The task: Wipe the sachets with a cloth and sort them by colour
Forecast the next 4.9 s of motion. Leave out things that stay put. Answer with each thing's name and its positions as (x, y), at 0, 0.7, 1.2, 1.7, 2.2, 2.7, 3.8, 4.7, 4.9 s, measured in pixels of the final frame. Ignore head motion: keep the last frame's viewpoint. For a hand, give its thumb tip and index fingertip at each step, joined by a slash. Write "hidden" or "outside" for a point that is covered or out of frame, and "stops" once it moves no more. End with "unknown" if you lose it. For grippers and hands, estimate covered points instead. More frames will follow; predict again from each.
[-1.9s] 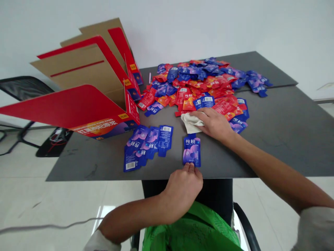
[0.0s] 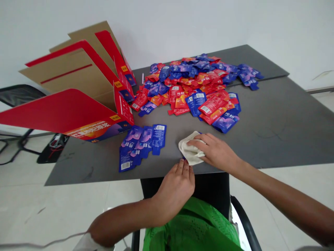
white cloth: (190, 149) (207, 158) (185, 158) (186, 135) (190, 126) (189, 124) (185, 139) (209, 108) (210, 107)
blue sachet: hidden (190, 146) (189, 139) (187, 151) (188, 148) (188, 146) (187, 152) (192, 137) (183, 134)
left hand: (188, 178)/(190, 166) (187, 175)/(190, 166) (187, 176)/(188, 173) (188, 175)/(190, 168) (188, 175)/(191, 168) (188, 176)/(191, 168) (189, 175)/(191, 168) (199, 149)/(194, 135) (183, 141)/(184, 135)
right hand: (199, 153)/(188, 143) (204, 154)/(200, 146) (191, 159)/(182, 151) (190, 138)/(185, 128) (193, 130)/(188, 119) (193, 126)/(187, 116) (188, 143)/(182, 133) (209, 109)/(212, 97) (209, 109)/(212, 98)

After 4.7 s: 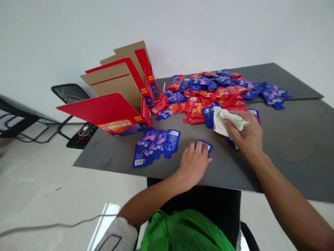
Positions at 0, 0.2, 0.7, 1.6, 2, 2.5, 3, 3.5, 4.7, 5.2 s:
white cloth: (226, 121) (227, 121) (228, 121) (229, 122) (226, 124) (237, 120) (261, 113) (264, 112) (259, 113) (234, 144)
blue sachet: (205, 147) (196, 143) (176, 134) (173, 124) (168, 130) (163, 136) (158, 143) stops
blue sachet: (213, 109) (213, 109) (213, 109) (213, 109) (213, 109) (213, 109) (213, 109) (218, 109) (214, 152) (208, 153)
left hand: (210, 160)/(207, 145) (195, 149)/(196, 143) (180, 142)/(180, 140) (172, 129)/(169, 131) (162, 138)/(160, 138) (191, 120)/(187, 120) (216, 118)/(211, 113) (220, 114)/(212, 108) (212, 175)/(214, 172) (211, 183)/(217, 174)
right hand: (225, 122)/(230, 112) (226, 122)/(230, 112) (227, 122)/(230, 113) (227, 123)/(230, 113) (225, 124)/(227, 114) (234, 120)/(238, 110) (258, 111)/(265, 103) (264, 110)/(270, 103) (258, 111)/(263, 104) (228, 142)/(226, 134)

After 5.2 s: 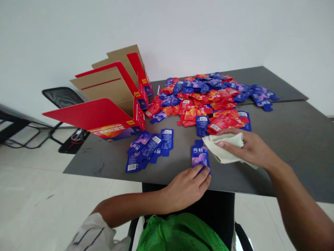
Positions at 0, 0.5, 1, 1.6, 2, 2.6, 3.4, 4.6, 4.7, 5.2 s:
white cloth: (224, 147) (212, 171) (191, 162) (186, 164) (188, 140) (187, 136) (182, 166) (184, 164) (184, 154) (183, 168)
blue sachet: (200, 156) (188, 153) (184, 145) (184, 146) (186, 160) (186, 158) (183, 146) (184, 145) (188, 166) (185, 148)
left hand: (204, 186)/(210, 177) (199, 191)/(199, 176) (194, 190)/(196, 177) (193, 188)/(196, 176) (194, 190)/(196, 177) (193, 190)/(196, 177) (191, 188)/(195, 177) stops
right hand: (219, 144)/(217, 136) (207, 169)/(201, 163) (196, 162)/(187, 156) (192, 165)/(183, 160) (191, 143)/(186, 132) (191, 140)/(185, 131) (188, 168)/(180, 161) (189, 166)/(180, 159) (188, 155)/(180, 147) (190, 171)/(182, 162)

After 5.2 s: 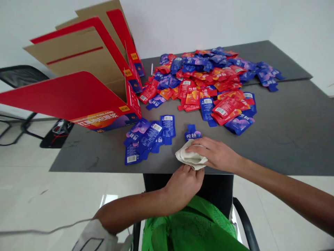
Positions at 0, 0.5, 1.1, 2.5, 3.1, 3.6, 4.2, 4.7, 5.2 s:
white cloth: (190, 155) (193, 132) (194, 135) (194, 152) (209, 108) (233, 117) (236, 115) (229, 119) (196, 139)
blue sachet: (193, 135) (195, 151) (197, 152) (192, 134) (195, 142) (193, 146) (204, 137) (202, 145) (200, 153)
left hand: (196, 173)/(200, 165) (198, 175)/(202, 163) (198, 175)/(202, 164) (196, 174)/(200, 164) (206, 166)/(203, 157) (199, 138)/(192, 126) (207, 134)/(208, 131) (199, 176)/(203, 164) (199, 175)/(204, 166)
right hand: (198, 158)/(189, 150) (196, 135)/(191, 121) (198, 137)/(191, 125) (200, 153)/(190, 144) (210, 110)/(209, 95) (233, 116)/(237, 106) (235, 115)/(240, 104) (229, 117)/(232, 107) (201, 142)/(193, 134)

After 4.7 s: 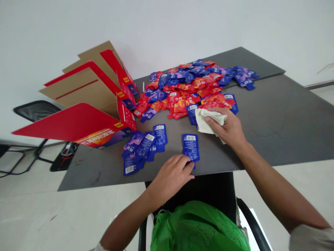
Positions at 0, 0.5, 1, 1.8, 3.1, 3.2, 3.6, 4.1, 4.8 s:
white cloth: (208, 121) (185, 143) (186, 155) (184, 126) (185, 132) (186, 125) (204, 111) (212, 108) (209, 110)
blue sachet: (190, 148) (191, 155) (189, 139) (190, 147) (191, 149) (190, 147) (192, 145) (192, 142) (135, 141)
left hand: (192, 178)/(194, 165) (192, 177)/(196, 167) (192, 176)/(196, 167) (192, 176)/(196, 167) (193, 178)/(196, 167) (195, 177)/(195, 167) (197, 150)/(190, 136) (196, 149)/(189, 134) (134, 134)/(132, 142)
right hand: (207, 120)/(209, 110) (191, 145)/(182, 139) (192, 157)/(183, 150) (190, 129)/(183, 122) (188, 134)/(182, 126) (188, 126)/(183, 118) (203, 112)/(203, 100) (209, 106)/(211, 97) (206, 109)/(208, 100)

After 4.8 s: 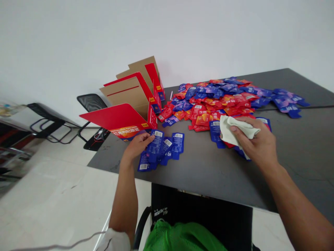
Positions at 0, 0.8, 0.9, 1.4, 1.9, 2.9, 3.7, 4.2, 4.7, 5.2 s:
white cloth: (235, 130) (257, 123) (264, 121) (281, 117) (279, 118) (231, 135) (198, 160) (203, 146) (205, 139) (205, 139)
blue sachet: (216, 131) (216, 131) (216, 131) (219, 131) (211, 129) (204, 160) (202, 176) (202, 164) (203, 160) (203, 160)
left hand: (156, 137)/(152, 143) (191, 135)/(190, 138) (210, 136)/(206, 140) (219, 134)/(210, 126) (212, 129)/(208, 134) (204, 200)/(205, 180) (198, 192)/(204, 183) stops
right hand: (232, 129)/(236, 120) (254, 122)/(260, 113) (263, 120)/(269, 111) (279, 117)/(288, 108) (279, 118)/(287, 108) (229, 134)/(231, 124) (202, 163)/(197, 151) (204, 150)/(202, 139) (207, 140)/(204, 131) (207, 140)/(204, 131)

